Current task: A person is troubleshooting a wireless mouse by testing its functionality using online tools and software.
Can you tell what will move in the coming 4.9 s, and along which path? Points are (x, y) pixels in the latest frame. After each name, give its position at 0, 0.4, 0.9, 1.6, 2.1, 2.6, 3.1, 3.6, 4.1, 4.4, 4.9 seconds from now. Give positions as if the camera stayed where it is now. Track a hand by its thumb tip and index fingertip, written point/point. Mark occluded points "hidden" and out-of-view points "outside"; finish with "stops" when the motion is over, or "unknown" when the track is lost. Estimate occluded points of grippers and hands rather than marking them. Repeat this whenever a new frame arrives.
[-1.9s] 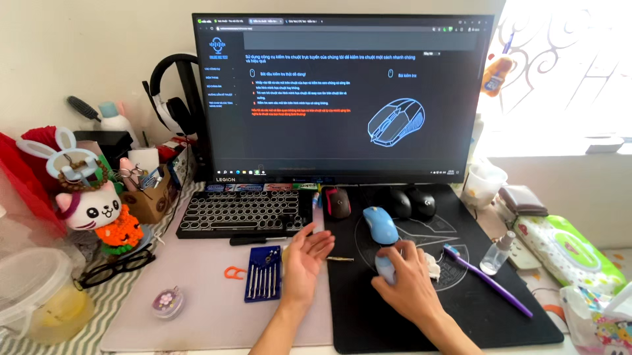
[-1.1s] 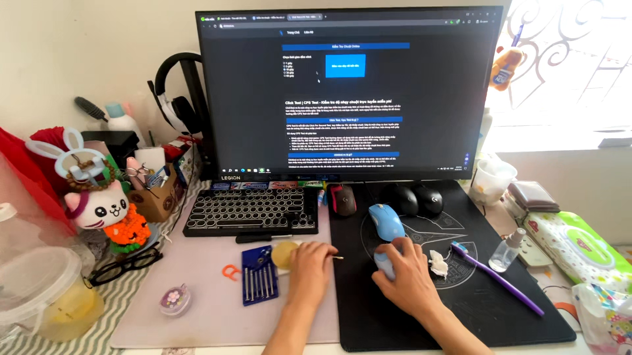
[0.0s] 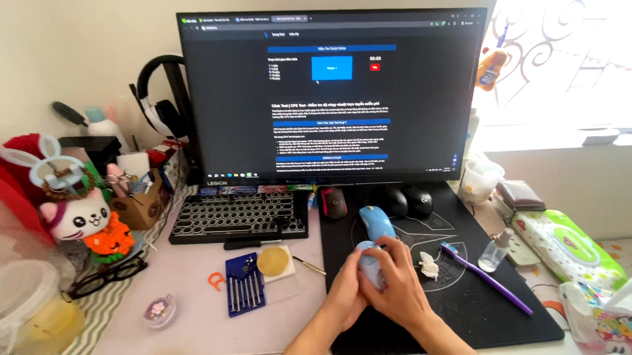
pale lavender-blue wireless mouse: (370, 263) (371, 264) (381, 264) (379, 271) (383, 268) (379, 268) (383, 260) (382, 261) (375, 262) (371, 268) (370, 269)
left hand: (360, 248)/(380, 248) (353, 254)/(377, 240) (333, 247)/(340, 238) (326, 248)/(336, 244) (326, 249)/(338, 246) (326, 248)/(338, 246) (345, 248)/(360, 246) (356, 255)/(383, 255) (362, 255)/(372, 235) (360, 253)/(369, 237) (358, 255)/(378, 250)
right hand: (361, 274)/(364, 252) (368, 276)/(362, 251) (376, 277)/(374, 252) (371, 280)/(369, 258) (376, 275)/(375, 256) (373, 278)/(370, 257) (378, 270)/(377, 245) (378, 272)/(373, 249) (371, 270)/(370, 246) (374, 261)/(363, 244) (376, 262)/(362, 248)

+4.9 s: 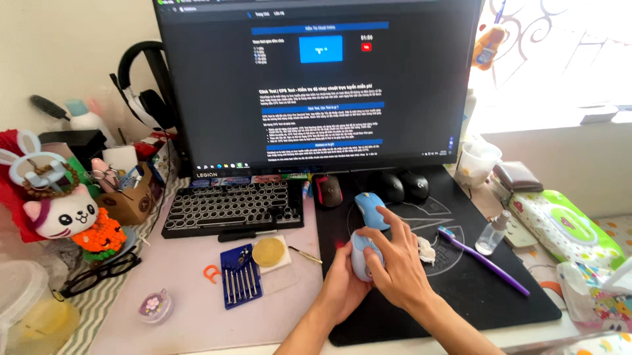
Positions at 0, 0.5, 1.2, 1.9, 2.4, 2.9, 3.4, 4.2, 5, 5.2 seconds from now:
right hand: (370, 250)/(356, 236) (372, 249)/(360, 235) (371, 254)/(361, 236) (369, 255)/(360, 236) (365, 253)/(356, 240) (362, 259)/(358, 246) (360, 262)/(355, 240) (357, 265)/(356, 245) stops

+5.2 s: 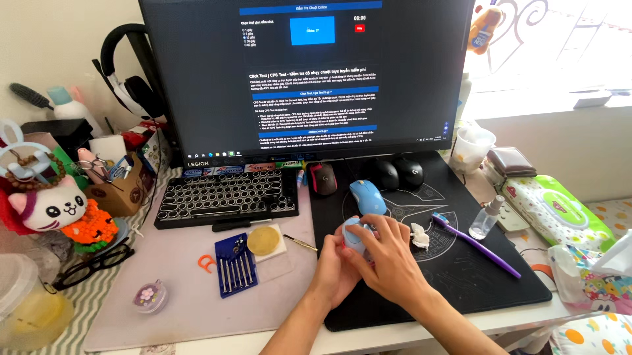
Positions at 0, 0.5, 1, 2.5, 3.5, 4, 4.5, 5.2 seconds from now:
pale lavender-blue wireless mouse: (357, 238) (357, 238) (357, 238) (358, 241) (357, 244) (358, 240) (371, 239) (372, 243)
left hand: (347, 237)/(360, 221) (346, 238)/(360, 222) (347, 240)/(362, 223) (346, 239)/(362, 222) (345, 238)/(360, 222) (342, 229)/(368, 226) (339, 227)/(371, 225) (303, 225)/(320, 216)
right hand: (345, 251)/(346, 229) (346, 249)/(346, 228) (345, 249)/(345, 230) (362, 250)/(348, 233) (353, 235)/(349, 234) (389, 228)/(387, 241) (362, 245)/(363, 219) (361, 245)/(362, 228)

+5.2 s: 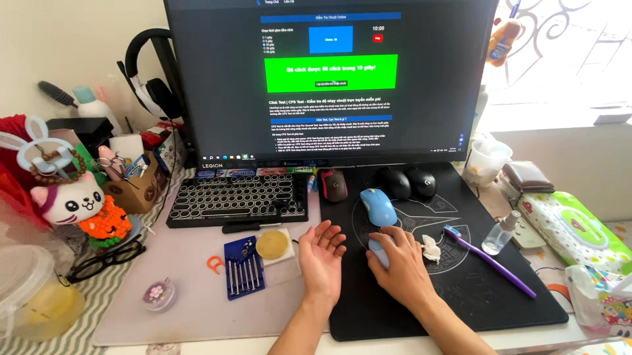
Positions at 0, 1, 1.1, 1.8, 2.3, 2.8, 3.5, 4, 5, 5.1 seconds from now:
left hand: (311, 231)/(329, 223) (316, 230)/(331, 225) (316, 230)/(331, 226) (318, 231)/(333, 226) (320, 231)/(334, 226) stops

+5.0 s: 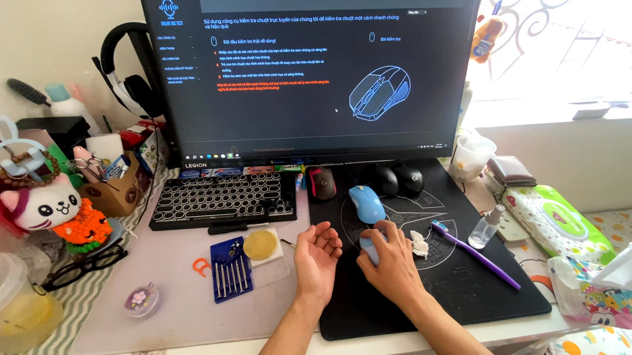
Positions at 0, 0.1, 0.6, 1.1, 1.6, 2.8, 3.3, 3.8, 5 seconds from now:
pale lavender-blue wireless mouse: (370, 248) (371, 248) (372, 247) (373, 246) (373, 246) (373, 245) (376, 241) (402, 234) (399, 236)
left hand: (313, 230)/(328, 225) (313, 230)/(327, 225) (314, 230)/(329, 225) (314, 230)/(329, 225) (314, 230)/(328, 226) (314, 231)/(329, 225) (315, 230)/(329, 226) (334, 232)/(346, 230) (337, 234)/(348, 229)
right hand: (363, 254)/(363, 238) (362, 255)/(363, 237) (365, 253)/(365, 235) (364, 253)/(372, 234) (365, 254)/(376, 236) (365, 252)/(368, 229) (370, 247)/(373, 222) (415, 222)/(394, 218) (401, 226)/(391, 206)

